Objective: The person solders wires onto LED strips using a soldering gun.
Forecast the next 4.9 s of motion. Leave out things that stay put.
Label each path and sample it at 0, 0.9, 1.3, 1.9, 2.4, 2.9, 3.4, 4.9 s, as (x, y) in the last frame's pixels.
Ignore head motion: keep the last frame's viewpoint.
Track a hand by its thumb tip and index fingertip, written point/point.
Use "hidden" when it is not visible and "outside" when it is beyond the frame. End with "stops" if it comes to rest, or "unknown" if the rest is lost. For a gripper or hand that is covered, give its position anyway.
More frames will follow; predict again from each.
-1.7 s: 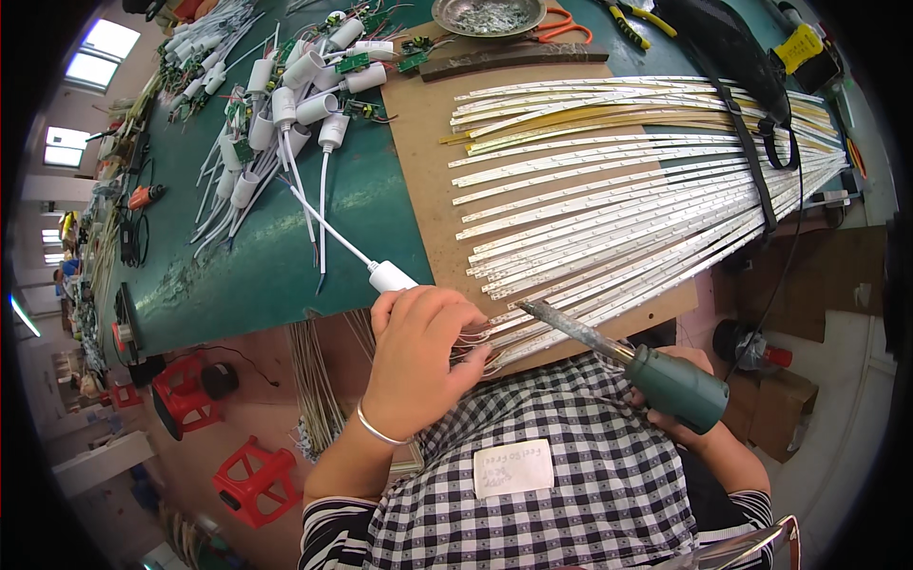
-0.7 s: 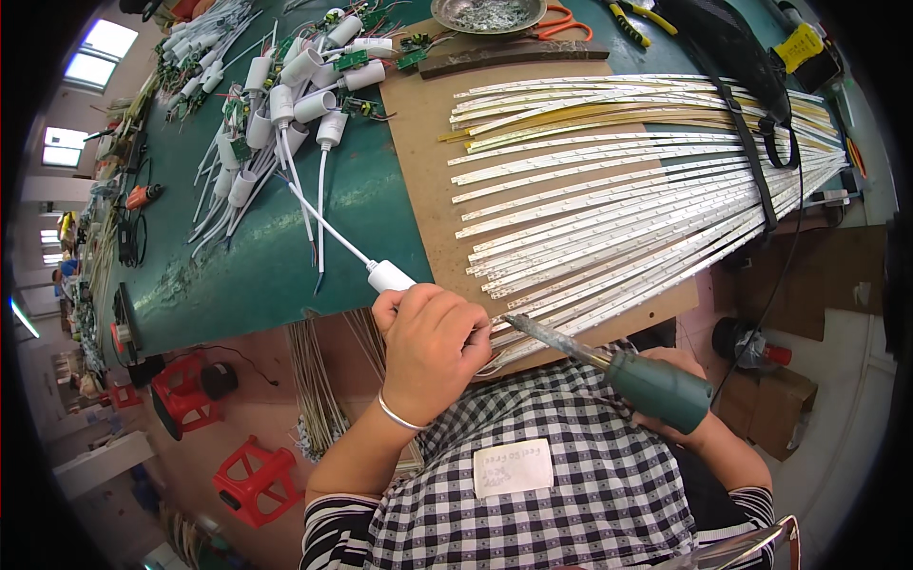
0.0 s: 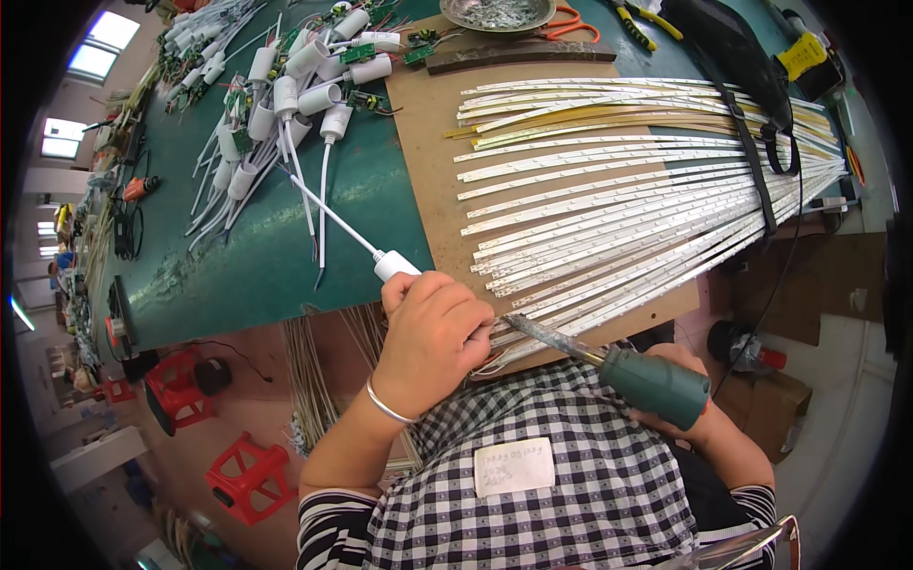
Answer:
green soldering gun: (625, 370) (671, 351) (673, 351) (672, 351) (644, 369) (628, 367) (658, 364) (669, 358)
white socket with cable and circuit board: (397, 269) (399, 271) (392, 266) (374, 282) (383, 282) (383, 284) (384, 281) (376, 317)
left hand: (477, 329)/(483, 323) (477, 329)/(482, 324) (464, 327)/(463, 307) (474, 341)/(466, 312) (483, 324)/(481, 321) (482, 325)/(482, 321) (482, 323)/(481, 320) (349, 315)/(374, 277)
right hand: (618, 414)/(634, 362) (658, 396)/(663, 343) (656, 398)/(662, 341) (657, 400)/(654, 354) (631, 414)/(641, 364) (618, 410)/(629, 362) (637, 414)/(638, 366) (653, 400)/(645, 361)

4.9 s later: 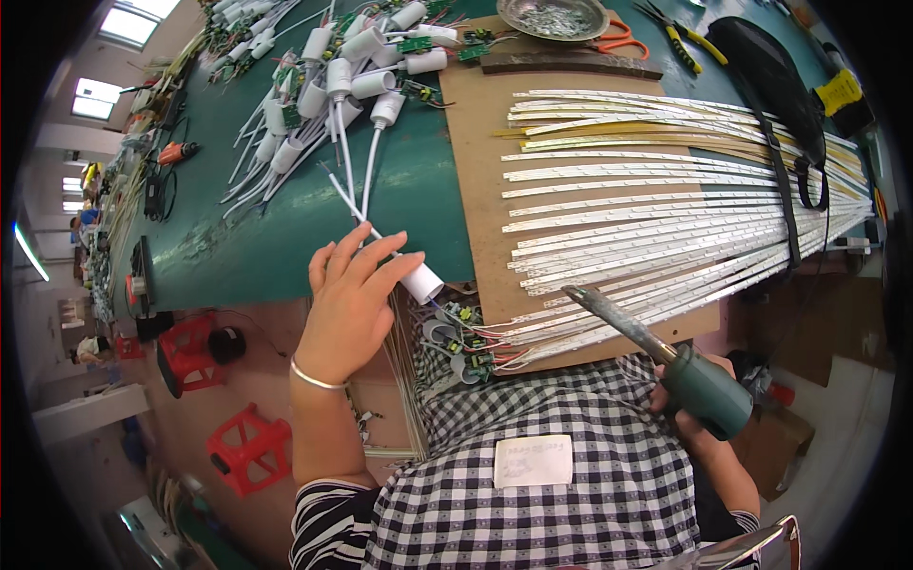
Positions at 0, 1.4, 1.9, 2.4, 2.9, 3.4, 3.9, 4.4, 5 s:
green soldering gun: (685, 375) (704, 345) (707, 357) (726, 299) (574, 247) (639, 265) (692, 331) (622, 260) (622, 265)
white socket with cable and circuit board: (372, 84) (372, 84) (357, 142) (429, 223) (467, 267) (451, 267) (452, 259) stops
white socket with cable and circuit board: (387, 108) (356, 207) (346, 209) stops
white socket with cable and circuit board: (338, 78) (329, 164) (320, 168) stops
left hand: (379, 300)/(408, 265) (281, 262)/(276, 248) (442, 158)/(441, 141) (490, 281)/(494, 273) (514, 332)/(516, 324) (505, 326)/(517, 323) (513, 314)/(518, 310) stops
right hand: (665, 414)/(661, 375) (693, 395)/(688, 342) (699, 405)/(689, 353) (740, 352)/(669, 302) (553, 329)/(555, 299) (600, 340)/(600, 325) (662, 389)/(656, 338) (600, 339)/(604, 249) (598, 341)/(624, 235)

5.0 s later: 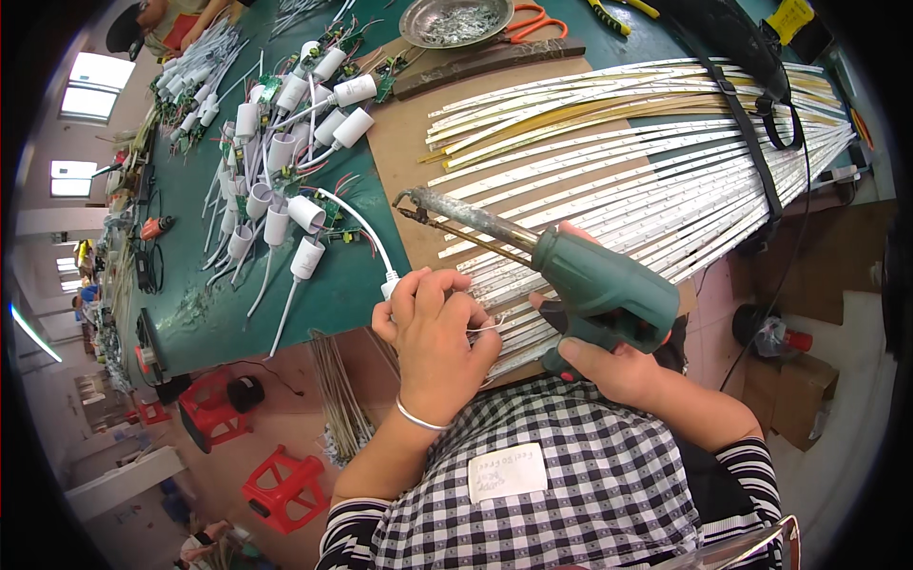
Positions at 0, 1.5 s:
green soldering gun: (571, 265) (644, 373)
right hand: (558, 347)/(569, 233) (634, 396)/(634, 372)

